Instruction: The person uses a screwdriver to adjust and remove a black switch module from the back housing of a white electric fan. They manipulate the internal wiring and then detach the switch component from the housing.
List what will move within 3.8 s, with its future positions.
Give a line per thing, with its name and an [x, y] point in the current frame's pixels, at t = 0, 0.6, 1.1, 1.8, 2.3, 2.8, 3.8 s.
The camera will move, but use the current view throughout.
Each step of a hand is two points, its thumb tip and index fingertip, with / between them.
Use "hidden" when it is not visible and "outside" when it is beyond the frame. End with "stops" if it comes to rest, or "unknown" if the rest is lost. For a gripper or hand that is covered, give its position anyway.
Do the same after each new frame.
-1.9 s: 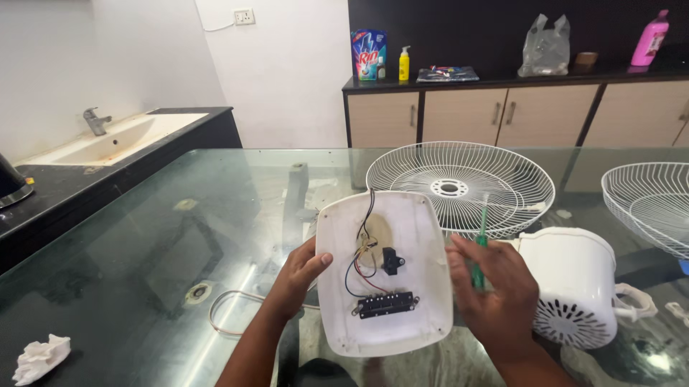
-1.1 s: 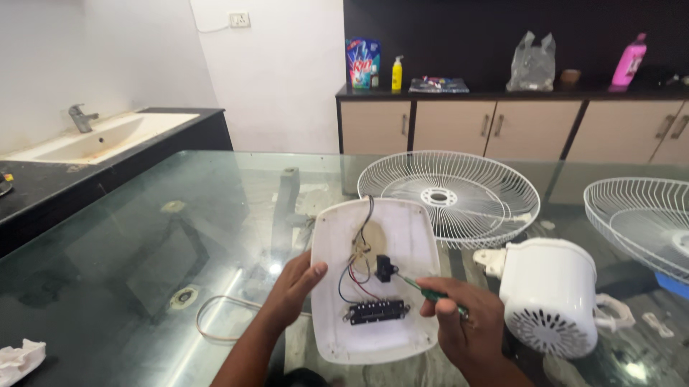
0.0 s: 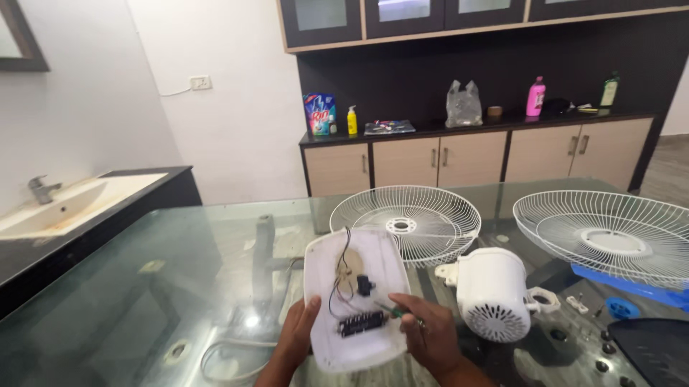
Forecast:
white plastic fan base housing: [356, 299] [359, 306] [360, 303] [365, 305] [364, 310] stops
green-handled screwdriver: [394, 311] [411, 316] [412, 314] [417, 311] stops
left hand: [315, 299]/[329, 305] [324, 316]/[334, 319] [333, 320]/[341, 320] [331, 337]/[341, 305] [323, 339]/[338, 313] stops
right hand: [404, 314]/[394, 295] [403, 318]/[410, 302] [402, 314]/[404, 302] [407, 311]/[407, 310] [410, 309]/[409, 312] [410, 303]/[415, 323] [411, 304]/[415, 319]

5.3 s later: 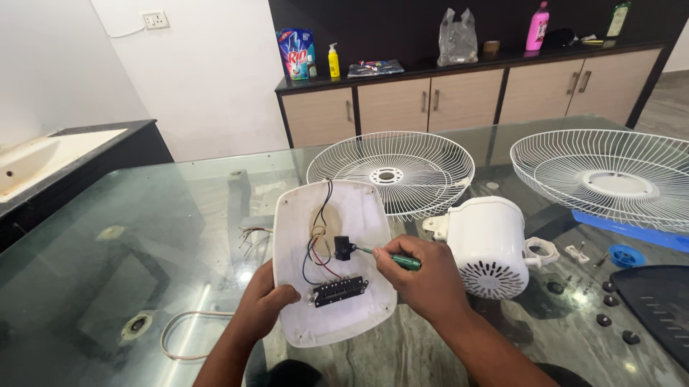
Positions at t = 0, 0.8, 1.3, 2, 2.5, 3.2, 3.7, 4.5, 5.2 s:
green-handled screwdriver: [389, 256] [387, 258] [385, 262] [385, 273] [384, 259] stops

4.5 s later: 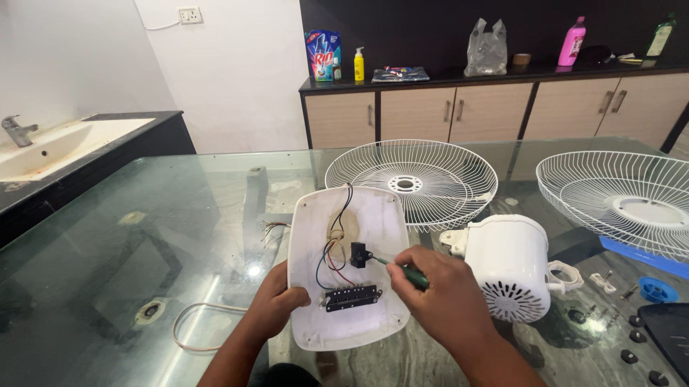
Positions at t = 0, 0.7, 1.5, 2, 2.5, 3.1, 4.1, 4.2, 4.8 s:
right hand: [390, 269]/[399, 262] [392, 266]/[400, 262] [391, 262]/[398, 261] [391, 263]/[399, 261] [386, 272]/[390, 266] [385, 276]/[388, 267] [398, 257]/[395, 251] stops

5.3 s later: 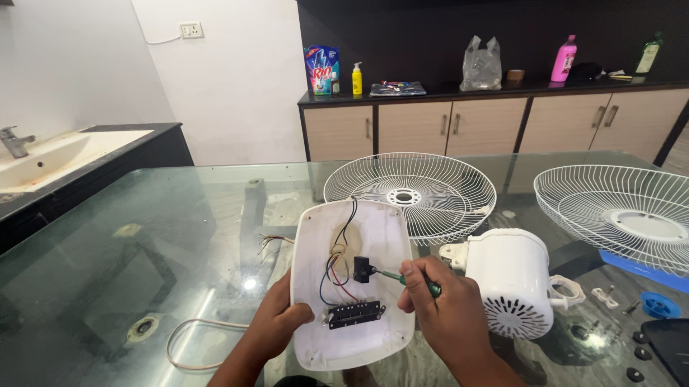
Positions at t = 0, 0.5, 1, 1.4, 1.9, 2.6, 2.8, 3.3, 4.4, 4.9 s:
white plastic fan base housing: [352, 284] [354, 282] [361, 285] stops
green-handled screwdriver: [407, 281] [409, 278] [413, 279] [414, 279] [420, 283] [415, 289] [417, 289] [426, 282] [420, 284] [419, 284]
left hand: [304, 316]/[320, 268] [312, 317]/[328, 276] [317, 323]/[333, 287] [319, 321]/[332, 284] [317, 325]/[336, 285] [317, 324]/[337, 285] [316, 324]/[336, 285] [319, 325]/[336, 285] [323, 325]/[335, 286] [323, 319]/[333, 291]
right hand: [405, 266]/[406, 281] [404, 263]/[415, 298] [402, 272]/[407, 283] [404, 272]/[409, 299] [408, 284]/[405, 283] [399, 290]/[402, 280] [404, 281]/[415, 282] [417, 270]/[421, 291] [417, 289]/[414, 275] [414, 281]/[418, 280]

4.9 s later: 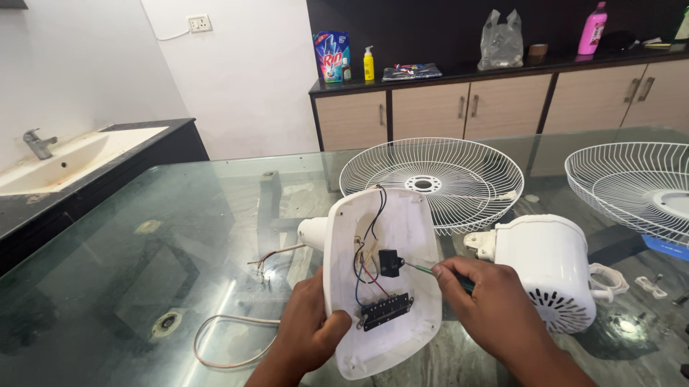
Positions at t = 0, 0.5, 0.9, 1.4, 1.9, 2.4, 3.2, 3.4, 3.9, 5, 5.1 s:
left hand: [339, 315]/[348, 285] [337, 322]/[349, 268] [341, 321]/[352, 271] [334, 316]/[349, 279] [337, 317]/[352, 278] [341, 323]/[357, 289] [347, 321]/[356, 278] [349, 317]/[357, 272] [344, 317]/[354, 277] [343, 318]/[355, 268] [342, 317]/[355, 271]

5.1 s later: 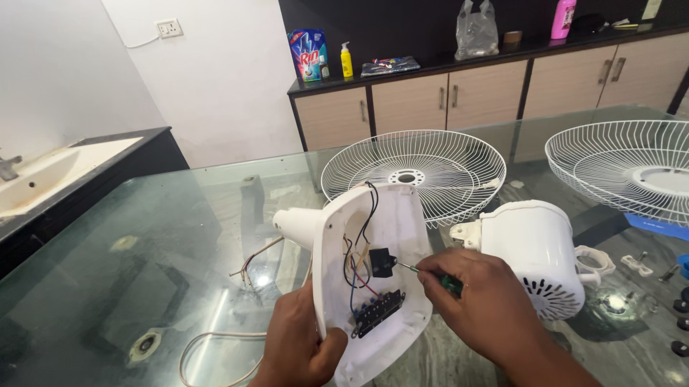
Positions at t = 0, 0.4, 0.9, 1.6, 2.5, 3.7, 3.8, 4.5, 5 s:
left hand: [330, 330]/[341, 278] [326, 332]/[339, 274] [330, 334]/[342, 289] [327, 333]/[338, 292] [323, 337]/[331, 298] [318, 324]/[318, 264] [316, 325]/[315, 257] [317, 324]/[331, 281] [320, 322]/[327, 275]

